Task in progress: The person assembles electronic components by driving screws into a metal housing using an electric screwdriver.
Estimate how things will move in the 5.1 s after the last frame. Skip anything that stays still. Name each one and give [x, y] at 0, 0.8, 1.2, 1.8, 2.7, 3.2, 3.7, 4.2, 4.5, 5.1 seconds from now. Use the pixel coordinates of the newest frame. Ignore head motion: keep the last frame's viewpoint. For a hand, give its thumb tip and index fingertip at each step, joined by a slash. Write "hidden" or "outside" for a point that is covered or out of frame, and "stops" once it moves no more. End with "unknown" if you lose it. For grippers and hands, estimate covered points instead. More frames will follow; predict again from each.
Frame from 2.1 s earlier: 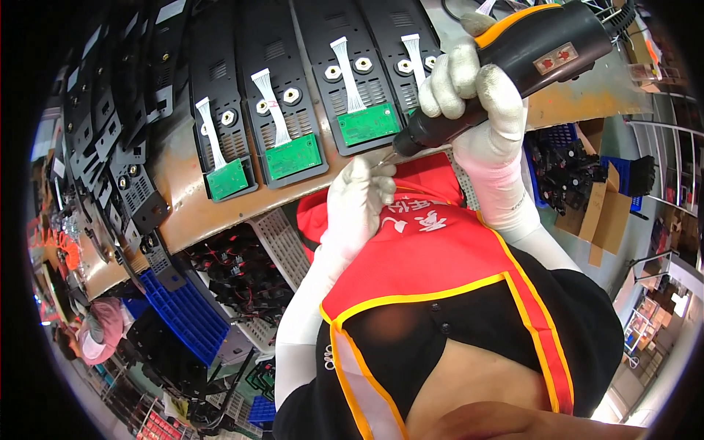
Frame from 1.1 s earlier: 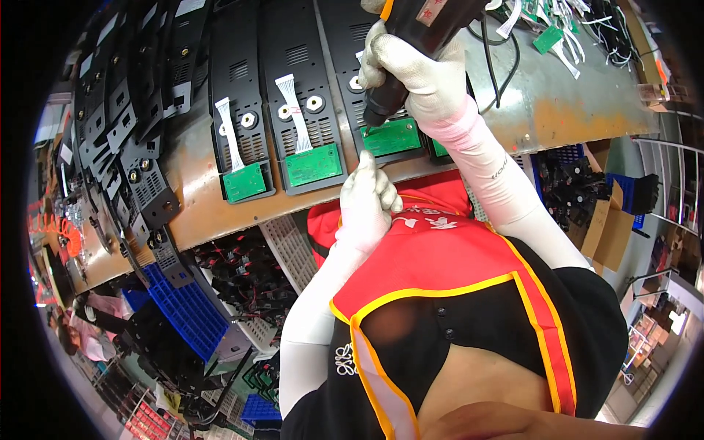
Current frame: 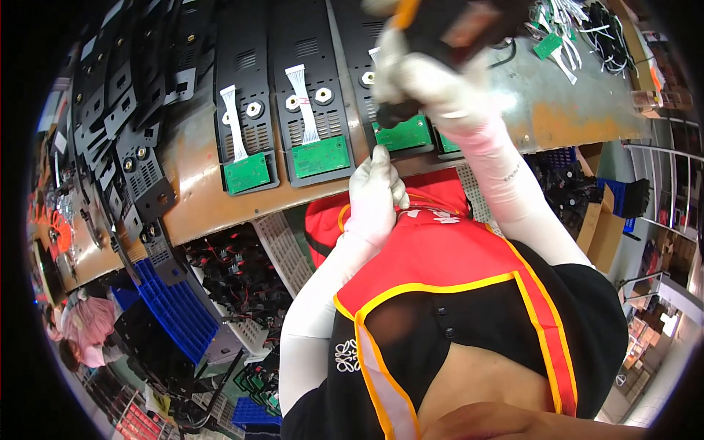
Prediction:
black and orange electric screwdriver: [445, 35] [518, 119] [524, 119] [507, 114] [499, 118] [500, 116] [483, 87] [393, 46] [389, 45] [366, 41]
left hand: [380, 144]/[384, 174] [357, 187]/[379, 195] [373, 194]/[383, 180] [364, 190]/[369, 177] [358, 183]/[375, 188] [371, 186]/[379, 186] [341, 188]/[361, 181] [305, 175]/[319, 203] [304, 162]/[319, 189] [318, 161]/[325, 185]
right hand: [385, 60]/[385, 54] [512, 110]/[501, 130] [514, 111]/[501, 132] [496, 104]/[483, 121] [477, 132]/[477, 146] [471, 121]/[460, 125] [462, 80]/[450, 72] [360, 33]/[360, 5] [350, 44]/[351, 8] [311, 66]/[311, 27]

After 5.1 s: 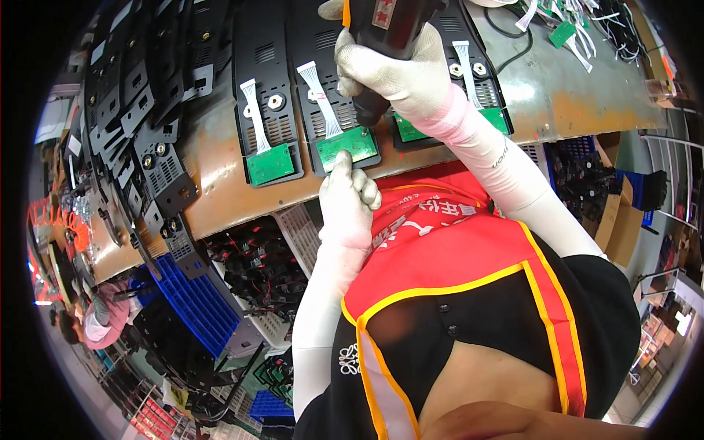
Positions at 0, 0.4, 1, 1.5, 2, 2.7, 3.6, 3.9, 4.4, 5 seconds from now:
black and orange electric screwdriver: [387, 31] [372, 48] [390, 47] [476, 42] [365, 139] [366, 129] [367, 116] [454, 60] [458, 84] [441, 75]
left hand: [342, 151]/[349, 175] [341, 151]/[352, 172] [321, 153]/[346, 191] [301, 165]/[333, 191] [330, 162]/[337, 181] [334, 169]/[344, 193] [330, 168]/[343, 191] [318, 199]/[336, 198] [334, 193]/[357, 190] [351, 191]/[358, 173]
right hand: [335, 55]/[331, 19] [328, 76]/[315, 39] [335, 96]/[324, 64] [469, 50]/[439, 21] [374, 157]/[361, 119] [379, 160]/[366, 118] [375, 154]/[370, 121] [425, 73]/[407, 61] [457, 63]/[444, 86] [427, 66]/[418, 89]

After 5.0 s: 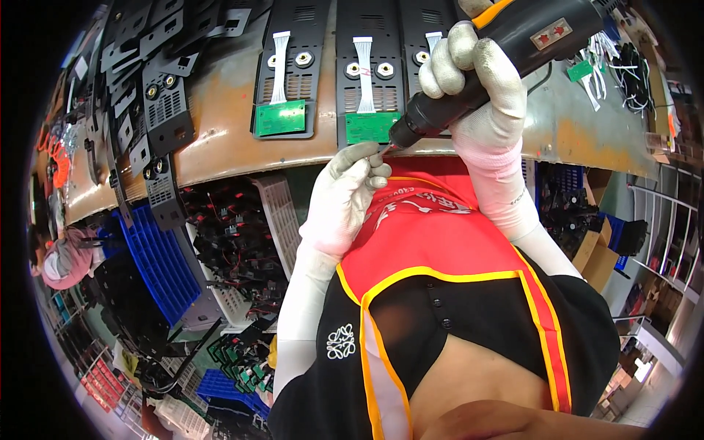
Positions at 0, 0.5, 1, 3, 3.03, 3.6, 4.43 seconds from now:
black and orange electric screwdriver: [497, 60] [495, 60] [486, 56] [369, 13] [371, 12] [377, 21] [472, 22]
left hand: [363, 161]/[372, 146] [359, 160]/[366, 148] [358, 160]/[365, 149] [362, 136]/[355, 151] [364, 136]/[357, 152] [362, 135]/[349, 157] [346, 136]/[342, 122]
right hand: [490, 49]/[472, 67] [478, 48]/[467, 68] [464, 47]/[453, 61] [322, 24]/[321, 16] [323, 23]/[321, 12] [329, 37]/[327, 16] outside

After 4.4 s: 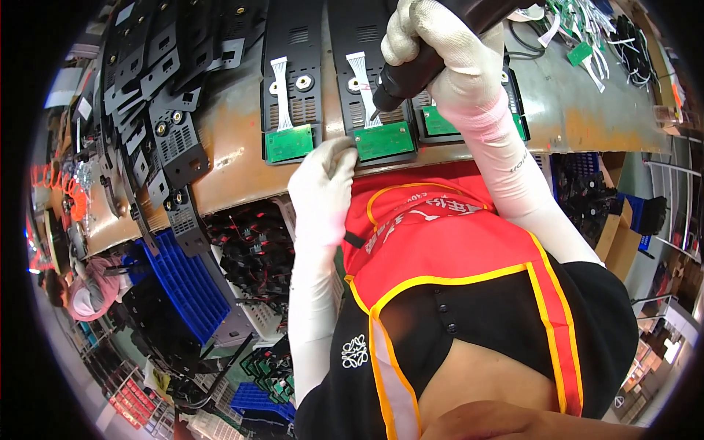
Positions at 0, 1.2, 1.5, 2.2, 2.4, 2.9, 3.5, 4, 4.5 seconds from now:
black and orange electric screwdriver: [451, 31] [513, 52] [406, 106] [388, 123] [389, 123] [387, 127] [387, 127] [427, 68] [501, 83]
left hand: [353, 155]/[348, 142] [337, 121]/[331, 130] [325, 183]/[329, 180] [360, 171]/[368, 172] [345, 174]/[352, 177] [338, 161]/[344, 162] [342, 162]/[347, 162] [347, 190]/[345, 182] [370, 180]/[374, 170]
right hand: [420, 8]/outside [483, 42]/outside [419, 135]/[405, 88] [400, 153]/[399, 112] [398, 153]/[401, 112] [394, 152]/[399, 112] [393, 152]/[401, 113] [416, 126]/[417, 93] [482, 71]/[463, 68]

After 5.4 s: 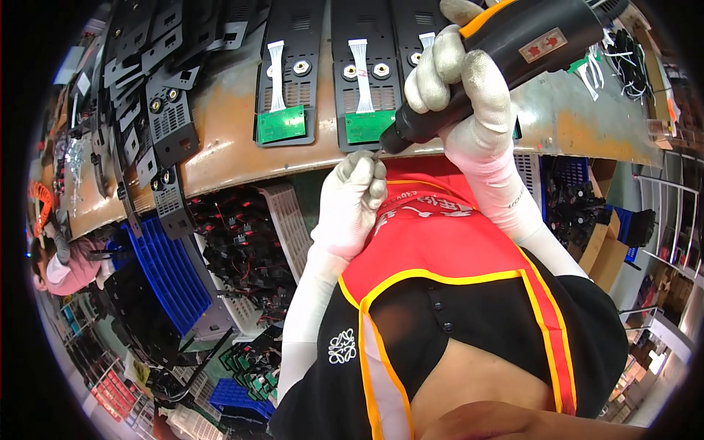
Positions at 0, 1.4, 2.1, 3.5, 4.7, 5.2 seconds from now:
black and orange electric screwdriver: [495, 68] [364, 11] [366, 15] [413, 48] [409, 44] [415, 39]
left hand: [363, 156]/[372, 159] [358, 136]/[346, 160] [357, 133]/[349, 155] [338, 171]/[345, 158] [331, 156]/[347, 158] [338, 161]/[340, 152]
right hand: [479, 65]/[448, 5] [319, 21]/[312, 6] [314, 28]/[312, 15] [402, 36]/[393, 52] [375, 50]/[357, 10] [387, 33]/[367, 4]

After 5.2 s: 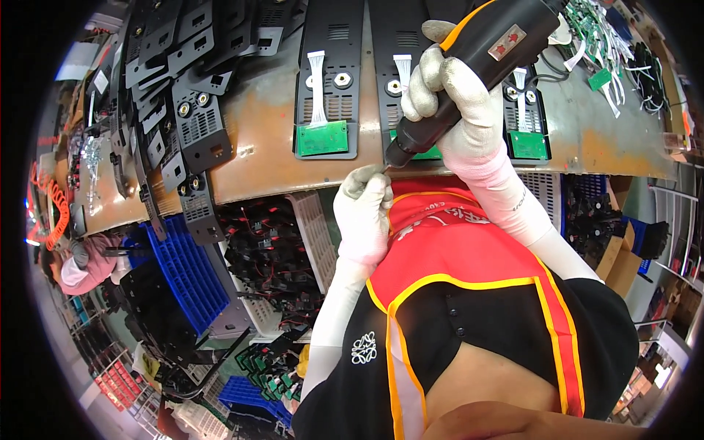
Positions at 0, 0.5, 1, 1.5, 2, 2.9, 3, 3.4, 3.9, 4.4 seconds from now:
black and orange electric screwdriver: [475, 71] [493, 49] [445, 28] [384, 18] [368, 21] [348, 32] [349, 29] [378, 21] [399, 17] [388, 31]
black metal panel with green circuit board: [328, 76] [328, 76] [327, 74] [327, 76] [326, 75] [323, 76] [324, 75] [339, 67] stops
left hand: [380, 177]/[380, 168] [329, 162]/[316, 142] [337, 159]/[336, 124] [341, 155]/[337, 122] [341, 154]/[338, 122] [304, 163]/[315, 179] [305, 154]/[309, 180] [341, 135]/[336, 160] [335, 131]/[341, 161] [330, 133]/[337, 161]
right hand: [453, 65]/[426, 27] [491, 31]/[476, 32] outside [338, 32]/[339, 8] [328, 36]/[320, 14] [306, 64]/[294, 36] [306, 70]/[298, 38] [333, 50]/[321, 24] [349, 36]/[344, 6] [336, 51]/[329, 30]

